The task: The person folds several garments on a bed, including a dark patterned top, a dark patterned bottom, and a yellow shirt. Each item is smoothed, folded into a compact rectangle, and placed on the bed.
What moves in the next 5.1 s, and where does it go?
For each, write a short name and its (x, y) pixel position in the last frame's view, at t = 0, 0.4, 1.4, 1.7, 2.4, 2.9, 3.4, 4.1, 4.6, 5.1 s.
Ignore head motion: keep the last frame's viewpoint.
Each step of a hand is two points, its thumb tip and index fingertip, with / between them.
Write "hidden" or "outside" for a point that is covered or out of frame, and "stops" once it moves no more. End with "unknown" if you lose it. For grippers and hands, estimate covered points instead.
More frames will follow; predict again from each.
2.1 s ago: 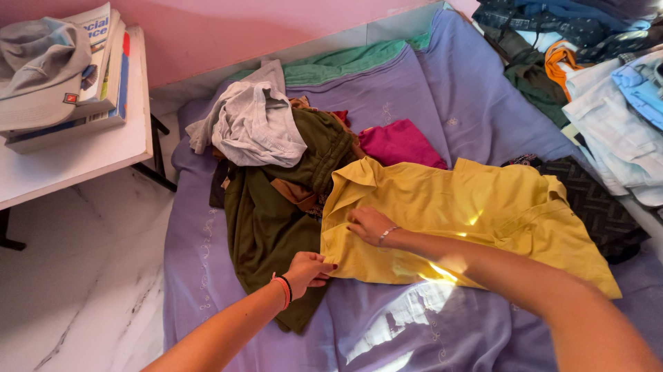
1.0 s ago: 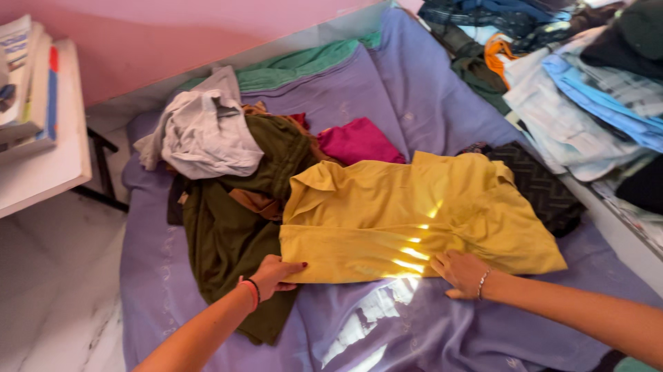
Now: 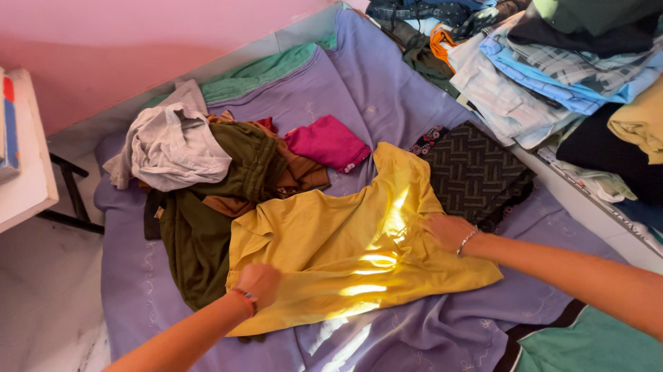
yellow shirt: (363, 253) (360, 238) (356, 248) (359, 243) (366, 245) (369, 240) (364, 236) (364, 240) (364, 241) (371, 245)
left hand: (268, 287)/(267, 288) (367, 270)/(369, 252) (430, 224)/(415, 205) (436, 200)/(425, 193) (423, 245)/(411, 235) (414, 247)/(404, 235) (407, 274)/(401, 250) (411, 281)/(406, 248) (406, 286)/(403, 257) (280, 213)/(269, 196)
right hand: (428, 235)/(426, 229) (423, 221)/(416, 218) (486, 250)/(485, 250) (478, 259)/(485, 258) (510, 259)/(510, 249) (434, 215)/(426, 208) (445, 209)/(446, 203) (467, 265)/(447, 252) (435, 247)/(445, 244) (393, 170)/(401, 148)

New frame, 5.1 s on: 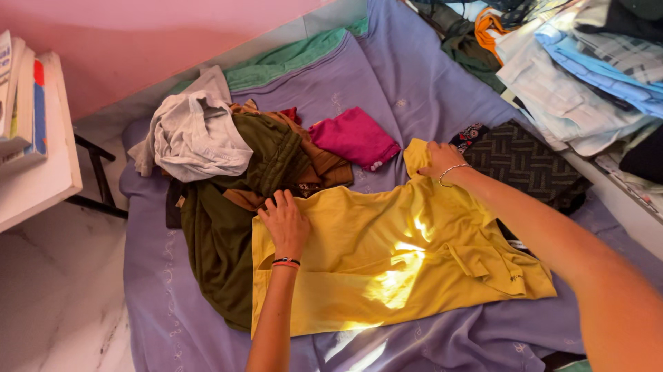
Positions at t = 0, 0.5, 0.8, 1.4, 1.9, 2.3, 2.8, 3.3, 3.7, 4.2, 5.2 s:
yellow shirt: (394, 253) (393, 243) (389, 244) (384, 249) (395, 270) (392, 267) (377, 264) (379, 270) (376, 273) (381, 267) (397, 269)
left hand: (298, 214)/(287, 196) (276, 216)/(279, 199) (242, 208)/(250, 189) (265, 215)/(256, 205) (256, 262)/(270, 260) (302, 272)/(295, 266) (411, 217)/(399, 217) (396, 226)/(386, 217) (394, 226)/(385, 218) (397, 224)/(387, 221) (350, 235)/(342, 210)
right hand: (421, 172)/(432, 148) (461, 138)/(452, 136) (477, 132)/(476, 129) (437, 143)/(446, 141) (488, 227)/(483, 228) (476, 243)/(478, 238) (480, 187)/(508, 193) (476, 239)/(480, 237) (469, 227)/(466, 240) (512, 188)/(518, 185) (442, 226)/(462, 201)

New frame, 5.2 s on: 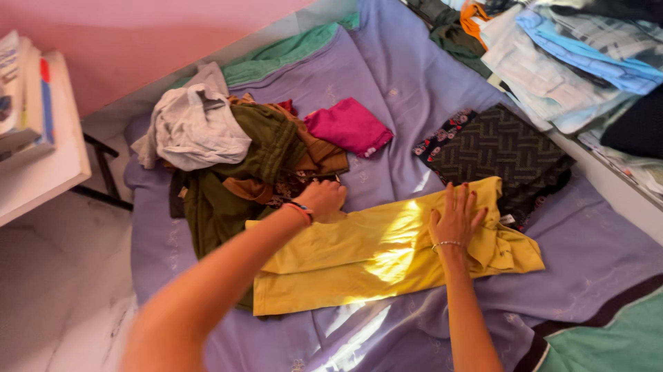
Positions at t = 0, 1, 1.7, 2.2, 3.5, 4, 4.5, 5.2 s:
left hand: (346, 218)/(339, 195) (256, 263)/(263, 256) (293, 246)/(278, 218) (297, 242)/(287, 216) (256, 267)/(247, 273) (302, 246)/(290, 221) (303, 259)/(296, 227) (278, 236)/(277, 216)
right hand: (434, 209)/(452, 184) (287, 248)/(289, 226) (315, 229)/(316, 218) (342, 223)/(343, 207) (284, 232)/(287, 224) (330, 229)/(333, 210) (385, 201)/(389, 200) (298, 243)/(300, 223)

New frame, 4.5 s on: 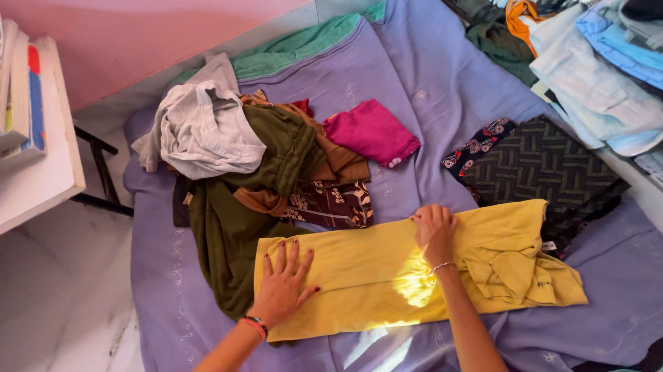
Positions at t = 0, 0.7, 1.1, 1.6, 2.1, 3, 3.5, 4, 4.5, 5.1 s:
left hand: (320, 286)/(311, 248) (290, 258)/(289, 235) (299, 259)/(287, 240) (295, 256)/(297, 246) (286, 245)/(278, 242) (306, 263)/(277, 255) (333, 256)/(315, 238) (330, 252)/(312, 235) (354, 258)/(326, 241) (391, 259)/(367, 236)
right hand: (411, 217)/(417, 216) (314, 270)/(317, 247) (347, 253)/(354, 233) (393, 237)/(403, 212) (394, 241)/(404, 216) (362, 262)/(364, 234) (469, 208)/(476, 202) (484, 207)/(495, 209) (493, 225)/(510, 192) (445, 254)/(458, 225)

